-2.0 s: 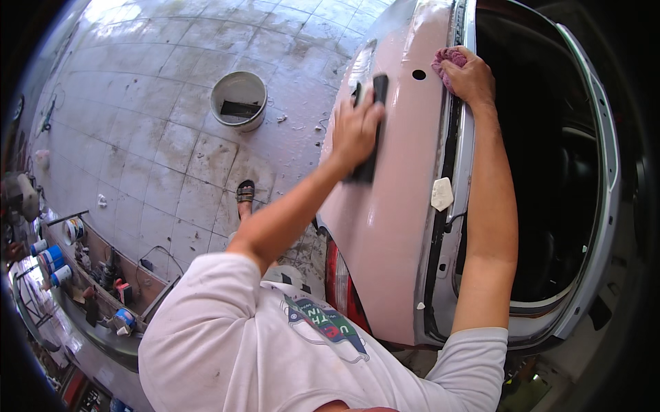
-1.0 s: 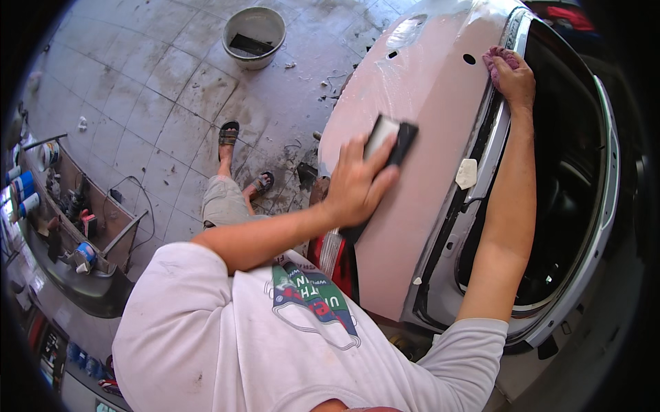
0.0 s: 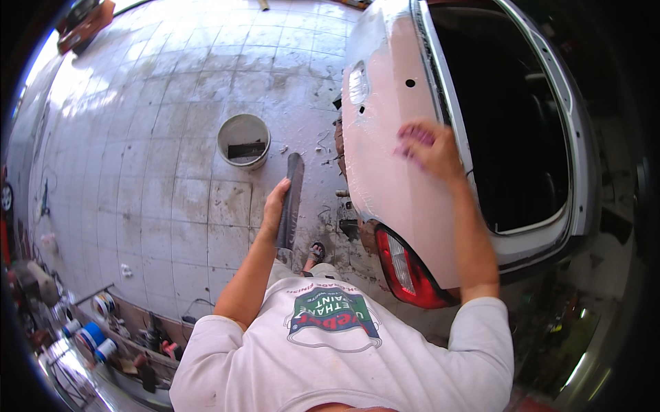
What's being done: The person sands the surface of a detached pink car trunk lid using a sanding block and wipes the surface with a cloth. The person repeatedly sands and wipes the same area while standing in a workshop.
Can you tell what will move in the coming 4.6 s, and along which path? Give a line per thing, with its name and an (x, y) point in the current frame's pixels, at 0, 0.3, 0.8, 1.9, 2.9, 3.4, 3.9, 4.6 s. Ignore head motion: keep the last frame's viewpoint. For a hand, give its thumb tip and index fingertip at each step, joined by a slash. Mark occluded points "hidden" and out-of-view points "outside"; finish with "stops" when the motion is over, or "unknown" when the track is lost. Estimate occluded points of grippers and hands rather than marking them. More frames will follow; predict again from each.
sanding block wrapped in black sandpaper: (292, 201) (389, 216) (511, 276) (508, 279) (513, 249) (442, 342) (261, 282) (114, 205)
pink cloth: (416, 139) (383, 257) (485, 292) (481, 283) (485, 265) (425, 343) (263, 314) (129, 239)
left hand: (288, 183)/(300, 186) (399, 214)/(405, 186) (403, 182)/(386, 157) (385, 84)/(373, 70) (358, 244)/(350, 221) (226, 316)/(221, 319) (198, 269)/(210, 259) (114, 217)/(131, 209)
right hand: (404, 138)/(401, 133) (378, 227)/(378, 225) (506, 281)/(510, 273) (501, 281)/(503, 267) (512, 255)/(514, 246) (450, 344)/(447, 335) (264, 284)/(261, 285) (123, 230)/(120, 215)

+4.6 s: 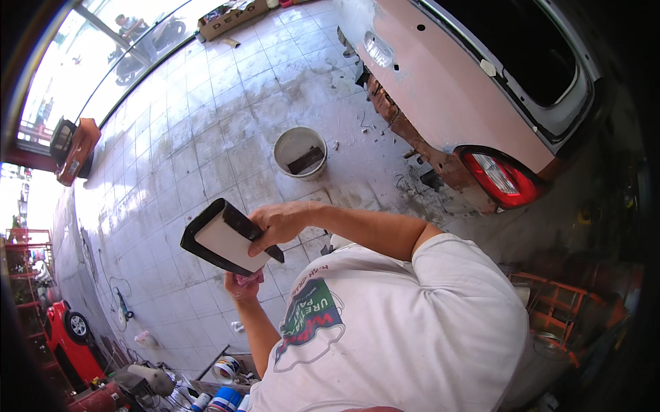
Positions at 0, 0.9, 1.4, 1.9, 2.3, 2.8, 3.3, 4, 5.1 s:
sanding block wrapped in black sandpaper: (229, 240) (190, 135) (166, 126) (148, 95) (188, 62) (238, 81) (204, 219) (165, 146) (183, 90)
pink cloth: (247, 277) (184, 190) (165, 177) (146, 140) (169, 93) (208, 83) (189, 87) (290, 125) (301, 134)
left hand: (222, 264)/(237, 249) (178, 182)/(194, 177) (162, 168)/(168, 165) (142, 130)/(149, 130) (174, 82)/(177, 75) (211, 85)/(220, 77) (205, 80)/(194, 82) (292, 123)/(293, 127) (301, 142)/(303, 141)
right hand: (251, 257)/(238, 248) (190, 133)/(192, 130) (166, 119)/(168, 122) (143, 97)/(147, 97) (184, 54)/(202, 58) (238, 68)/(257, 74) (210, 207)/(217, 217) (174, 142)/(173, 148) (191, 95)/(188, 92)

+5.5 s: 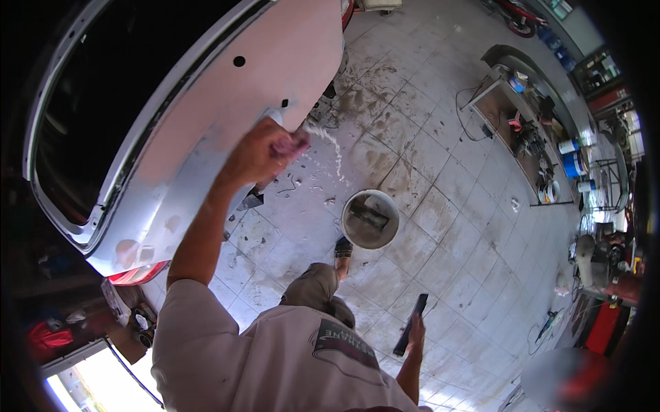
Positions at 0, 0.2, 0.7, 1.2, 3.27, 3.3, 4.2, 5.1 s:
sanding block wrapped in black sandpaper: (410, 324) (411, 302) (337, 252) (216, 166) (314, 45) (325, 44) (325, 30) (294, 55)
pink cloth: (288, 146) (180, 112) (198, 104) (216, 73) (257, 26) (264, 26) (255, 28) (249, 31)
left hand: (290, 161)/(285, 143) (196, 130)/(190, 106) (194, 112)/(203, 91) (217, 74)/(222, 57) (252, 24)/(259, 14) (251, 24)/(258, 14) (245, 27)/(255, 15) (244, 29)/(252, 17)
right hand: (415, 313)/(412, 312) (422, 292)/(415, 289) (346, 241)/(349, 231) (211, 151)/(238, 140) (307, 34)/(321, 31) (307, 35)/(320, 32) (316, 19)/(330, 16) (297, 39)/(313, 29)

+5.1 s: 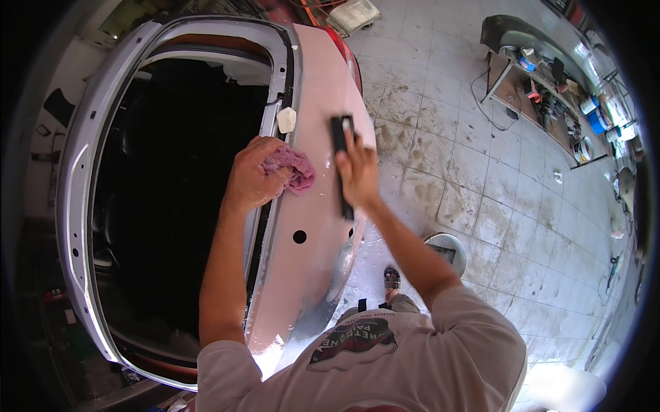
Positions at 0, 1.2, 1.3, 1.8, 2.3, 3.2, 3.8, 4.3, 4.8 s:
sanding block wrapped in black sandpaper: (344, 167) (362, 80) (347, 127) (345, 158) (341, 180) (360, 163) (356, 175) (358, 171) (357, 154)
pink cloth: (291, 170) (295, 161) (291, 166) (289, 161) (288, 153) (298, 170) (301, 169) (299, 172) (296, 173)
left hand: (284, 170)/(284, 148) (288, 165)/(289, 143) (283, 168)/(284, 146) (284, 157)/(284, 139) (290, 143)/(287, 127) (293, 171)/(294, 155) (291, 166)/(292, 149) stops
right hand: (341, 146)/(350, 123) (354, 68)/(359, 60) (343, 113)/(349, 97) (344, 147)/(351, 131) (345, 166)/(355, 152) (349, 153)/(359, 140) (346, 164)/(355, 149) (352, 161)/(353, 151) (346, 141)/(357, 124)

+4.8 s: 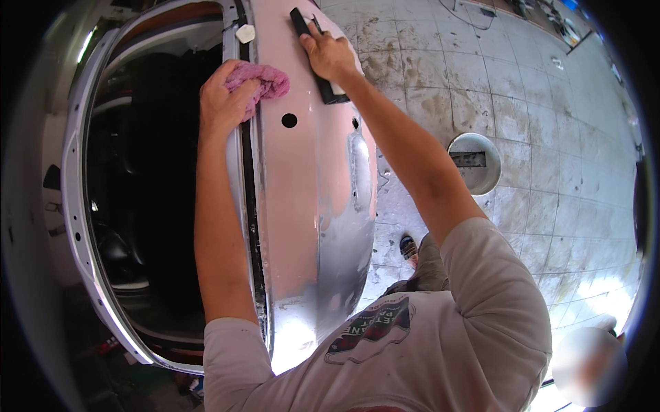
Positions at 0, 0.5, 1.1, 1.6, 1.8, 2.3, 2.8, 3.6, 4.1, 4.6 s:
sanding block wrapped in black sandpaper: (320, 57) (330, 51) (321, 82) (320, 50) (319, 164) (319, 139) (330, 151) (330, 120) (329, 81) (337, 89)
pink cloth: (261, 83) (267, 77) (258, 86) (261, 82) (250, 94) (248, 96) (253, 90) (262, 86) (268, 90) (268, 86)
left hand: (253, 80)/(249, 67) (258, 76)/(253, 63) (252, 80)/(246, 70) (248, 84)/(245, 72) (245, 92)/(241, 80) (242, 94)/(237, 81) (245, 85)/(243, 76) (257, 81)/(251, 69) (260, 91)/(253, 71) (261, 95)/(255, 78)
right hand: (302, 47)/(308, 32) (308, 35)/(317, 33) (307, 68)/(311, 59) (299, 44)/(307, 37) (305, 151)/(313, 119) (308, 129)/(314, 104) (322, 140)/(330, 119) (323, 111)/(327, 91) (318, 69)/(323, 53) (324, 83)/(325, 58)

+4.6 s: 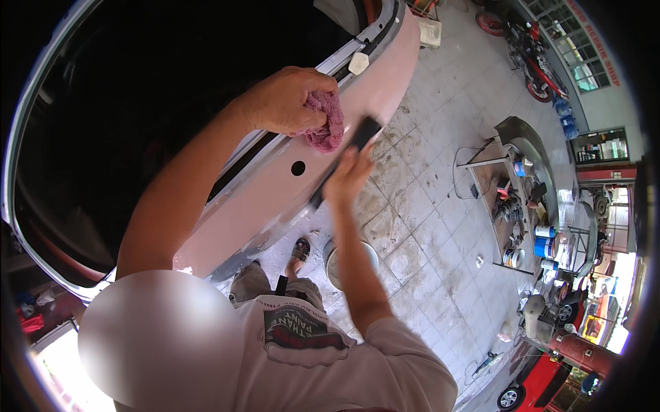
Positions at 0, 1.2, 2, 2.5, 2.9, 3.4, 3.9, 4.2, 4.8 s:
sanding block wrapped in black sandpaper: (345, 163) (405, 93) (335, 152) (341, 145) (347, 130) (343, 135) (327, 150) (370, 135) (356, 133)
pink cloth: (324, 119) (320, 121) (296, 116) (292, 113) (292, 113) (296, 113) (303, 109) (318, 104) (324, 99)
left hand: (312, 120)/(324, 100) (311, 117)/(325, 101) (285, 112)/(301, 97) (284, 109)/(297, 94) (284, 111)/(297, 95) (286, 110)/(300, 94) (298, 102)/(310, 89) (315, 97)/(323, 84) (329, 93)/(335, 80)
right hand: (345, 151)/(367, 135) (407, 79)/(416, 75) (339, 133)/(362, 123) (350, 126)/(369, 115) (353, 113)/(372, 102) (348, 119)/(367, 110) (338, 135)/(351, 129) (373, 123)/(375, 117) (365, 118)/(366, 119)

